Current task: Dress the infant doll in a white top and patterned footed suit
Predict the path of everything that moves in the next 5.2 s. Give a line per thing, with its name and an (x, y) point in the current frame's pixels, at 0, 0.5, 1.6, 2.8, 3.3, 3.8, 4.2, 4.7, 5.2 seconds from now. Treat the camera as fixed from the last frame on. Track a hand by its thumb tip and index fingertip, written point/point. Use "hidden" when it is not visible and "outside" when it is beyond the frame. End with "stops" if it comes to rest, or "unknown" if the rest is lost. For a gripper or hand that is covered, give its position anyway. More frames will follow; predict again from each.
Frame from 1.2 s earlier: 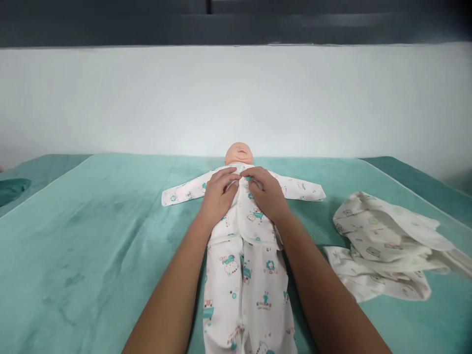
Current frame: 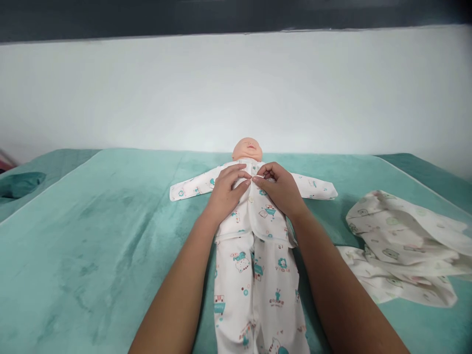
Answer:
infant doll: (250, 187) (250, 187) (250, 187) (250, 187) (250, 187) (250, 187) (250, 187) (252, 182) (265, 181)
white baby top with teal print: (254, 208) (254, 210) (255, 211) (257, 212) (255, 207) (211, 218) (209, 213) (215, 210) (223, 208)
left hand: (248, 181)/(252, 182) (249, 183)/(250, 182) (254, 207)/(255, 205) (262, 204)/(253, 204) (234, 169)/(237, 179) (213, 169)/(214, 168) (210, 178)/(212, 179) (201, 174)/(204, 179) (196, 184)/(201, 185)
right hand: (255, 180)/(258, 178) (258, 184)/(255, 178) (257, 204)/(261, 201) (262, 198)/(265, 199) (273, 168)/(273, 182) (274, 176)/(269, 170) (219, 180)/(222, 179) (220, 182)/(217, 175) (237, 165)/(234, 159)

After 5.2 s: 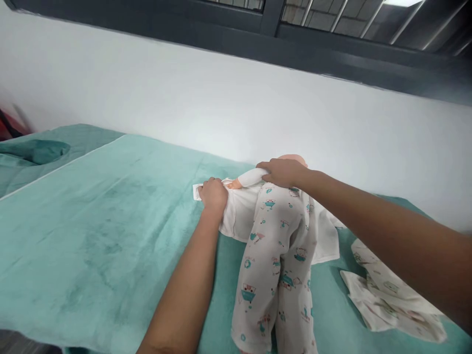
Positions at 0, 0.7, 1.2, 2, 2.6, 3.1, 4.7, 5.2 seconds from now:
infant doll: (285, 195) (275, 196) (272, 192) (266, 187) (255, 186) (253, 188) (258, 191) (258, 191)
white baby top with teal print: (240, 211) (234, 209) (234, 209) (310, 226) (302, 217) (300, 217) (320, 224) (320, 224)
white baby pants with teal print: (279, 265) (279, 265) (279, 265) (279, 265) (279, 265) (279, 265) (272, 250) (271, 256)
left hand: (220, 185)/(222, 187) (230, 184)/(230, 174) (225, 185)/(224, 174) (303, 199)/(299, 199) (287, 183)/(286, 179) (286, 186)/(285, 182) (264, 182)/(255, 180) (262, 190)/(249, 199)
right hand: (265, 175)/(260, 169) (249, 179)/(244, 174) unknown

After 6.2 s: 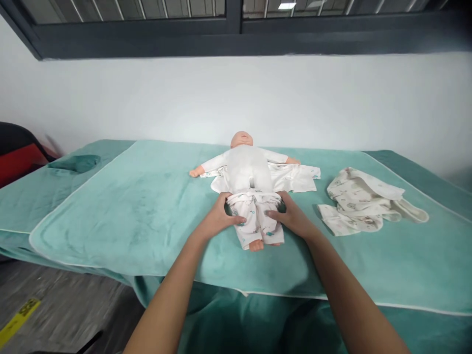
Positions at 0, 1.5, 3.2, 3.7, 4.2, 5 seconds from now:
white baby pants with teal print: (256, 218) (260, 216) (257, 214) (257, 219) (258, 224) (270, 286)
left hand: (248, 218)/(236, 197) (231, 181)/(235, 179) (243, 214)/(235, 188) (237, 216)/(240, 204) (257, 259)/(253, 237) (267, 291)/(261, 285)
right hand: (267, 209)/(271, 199) (275, 205)/(276, 202) (272, 221)/(273, 206) (270, 246)/(282, 208) (273, 243)/(279, 230) (344, 330)/(309, 296)

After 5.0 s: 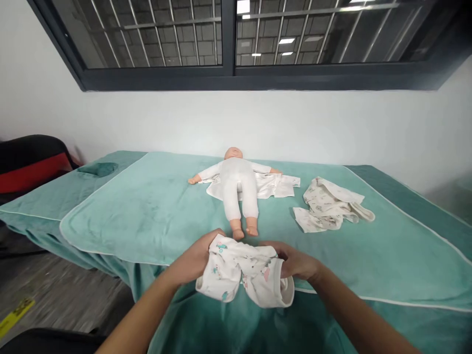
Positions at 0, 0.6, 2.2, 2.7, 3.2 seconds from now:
infant doll: (237, 177) (237, 177) (237, 177) (207, 171) (176, 166)
white baby pants with teal print: (245, 270) (240, 246) (218, 233) stops
left hand: (229, 255)/(227, 253) (232, 263)/(229, 258) (230, 182)/(230, 185) unknown
right hand: (276, 280)/(262, 265) (260, 251)/(267, 242) (239, 159)/(245, 163) unknown

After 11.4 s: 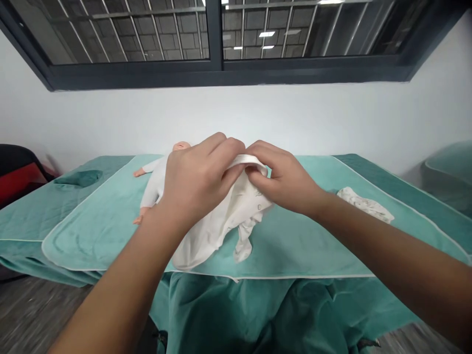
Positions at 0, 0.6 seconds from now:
cream patterned baby top with ties: (225, 208) (244, 199)
left hand: (237, 158)/(232, 158) (223, 158)/(220, 158)
right hand: (251, 170)/(246, 177) (285, 172)/(272, 170)

